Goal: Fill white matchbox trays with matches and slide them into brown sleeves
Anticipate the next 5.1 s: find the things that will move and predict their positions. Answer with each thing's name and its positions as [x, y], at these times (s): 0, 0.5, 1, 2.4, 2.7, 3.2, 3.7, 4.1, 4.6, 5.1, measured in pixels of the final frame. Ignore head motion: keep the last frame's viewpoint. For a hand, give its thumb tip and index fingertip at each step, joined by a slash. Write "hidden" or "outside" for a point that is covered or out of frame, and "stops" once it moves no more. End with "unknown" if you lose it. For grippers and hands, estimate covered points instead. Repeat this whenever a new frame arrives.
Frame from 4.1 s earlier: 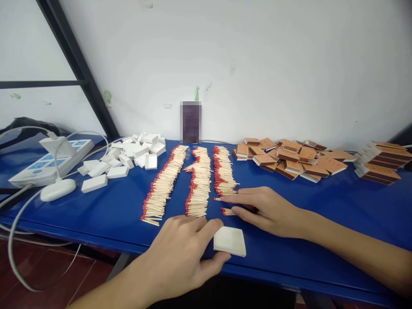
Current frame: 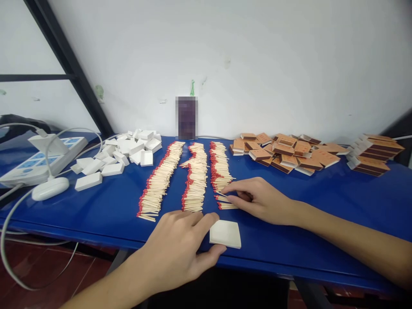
right hand: [226, 197]/[220, 197] [225, 198]/[218, 200] [229, 197]/[219, 200] [229, 202]/[218, 202] [229, 200]/[218, 201] [231, 203]/[220, 196] [228, 208]/[221, 198] [223, 204]/[219, 201] [224, 203]/[226, 208] [227, 204]/[224, 211]

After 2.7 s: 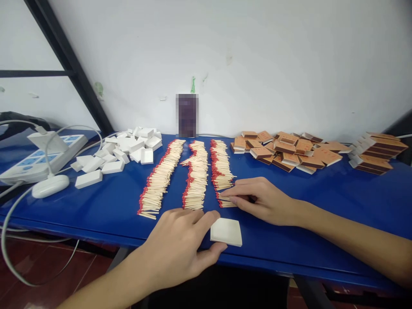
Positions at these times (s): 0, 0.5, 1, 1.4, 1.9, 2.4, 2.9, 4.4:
right hand: [230, 198]/[219, 199] [232, 201]/[221, 194] [229, 206]/[222, 196] [223, 202]/[219, 199] [225, 201]/[227, 206] [228, 202]/[225, 209] [229, 201]/[225, 206] [234, 201]/[230, 204]

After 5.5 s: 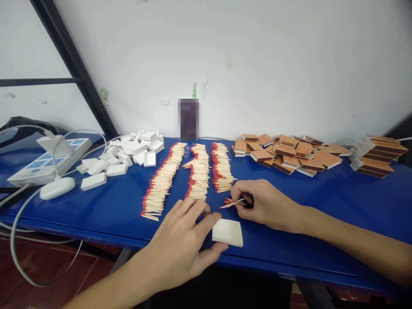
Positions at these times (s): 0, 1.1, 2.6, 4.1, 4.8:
bunch of red-tipped matches: [233, 202] [224, 230] [223, 235] stops
left hand: [223, 242]/[223, 221] [224, 235]/[220, 223] [225, 239]/[220, 236] [221, 237]/[224, 231] [221, 236]/[224, 229]
right hand: [241, 204]/[236, 206] [230, 229]/[229, 233] [241, 214]/[232, 223] [241, 202]/[240, 203] [237, 196]/[237, 198]

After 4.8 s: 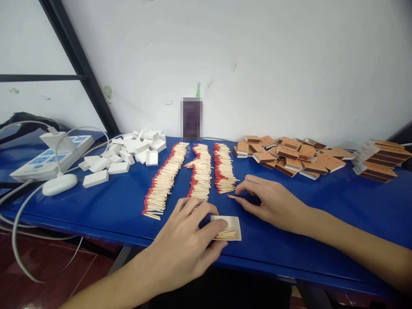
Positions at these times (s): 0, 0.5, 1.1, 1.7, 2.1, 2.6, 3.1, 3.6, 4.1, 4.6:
right hand: [239, 197]/[239, 198] [241, 206]/[242, 211] [237, 195]/[235, 197] [234, 194]/[230, 196] [234, 193]/[230, 194] [233, 194]/[229, 197] [233, 194]/[227, 191] stops

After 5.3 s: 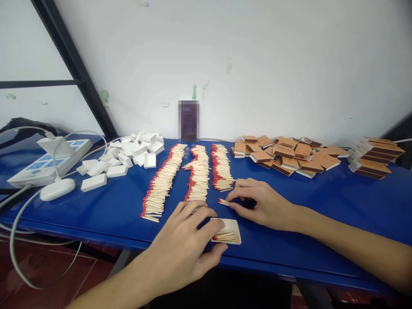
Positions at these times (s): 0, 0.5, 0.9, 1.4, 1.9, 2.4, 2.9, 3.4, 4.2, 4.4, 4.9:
single red-tipped match: hidden hidden hidden hidden hidden hidden hidden [230, 185] [236, 188] [241, 192] [237, 195]
left hand: [222, 241]/[226, 231] [222, 241]/[225, 231] [222, 241]/[226, 231] [222, 241]/[225, 230] [222, 241]/[225, 230] [223, 240]/[226, 230] [222, 243]/[225, 231] [222, 243]/[225, 231] [223, 241]/[226, 230] [223, 242]/[226, 228] [222, 240]/[239, 216]
right hand: [229, 203]/[226, 206] [230, 201]/[227, 203] [232, 192]/[228, 196] [240, 195]/[228, 197] [241, 196]/[244, 204] [235, 200]/[224, 200] [235, 196]/[223, 193] [236, 186]/[234, 186] [247, 190]/[249, 194] [251, 194]/[261, 199] [250, 193]/[237, 199]

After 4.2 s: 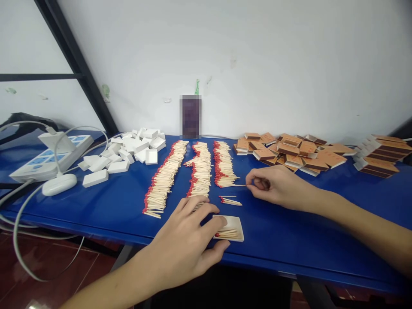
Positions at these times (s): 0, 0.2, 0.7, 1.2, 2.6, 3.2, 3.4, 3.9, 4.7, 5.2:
single red-tipped match: [239, 185] [244, 189] [240, 192] [248, 195] hidden hidden hidden hidden hidden hidden
left hand: [226, 238]/[229, 226] [226, 239]/[229, 225] [225, 237]/[242, 213] [225, 234]/[238, 212] [223, 234]/[221, 213] stops
right hand: [251, 188]/[252, 191] [254, 191]/[264, 197] [253, 190]/[240, 196] [250, 193]/[249, 197] [236, 200]/[225, 202] [236, 197]/[230, 202] [236, 197]/[229, 200] [233, 201]/[228, 202] [229, 203]/[224, 203] [233, 191]/[224, 190]

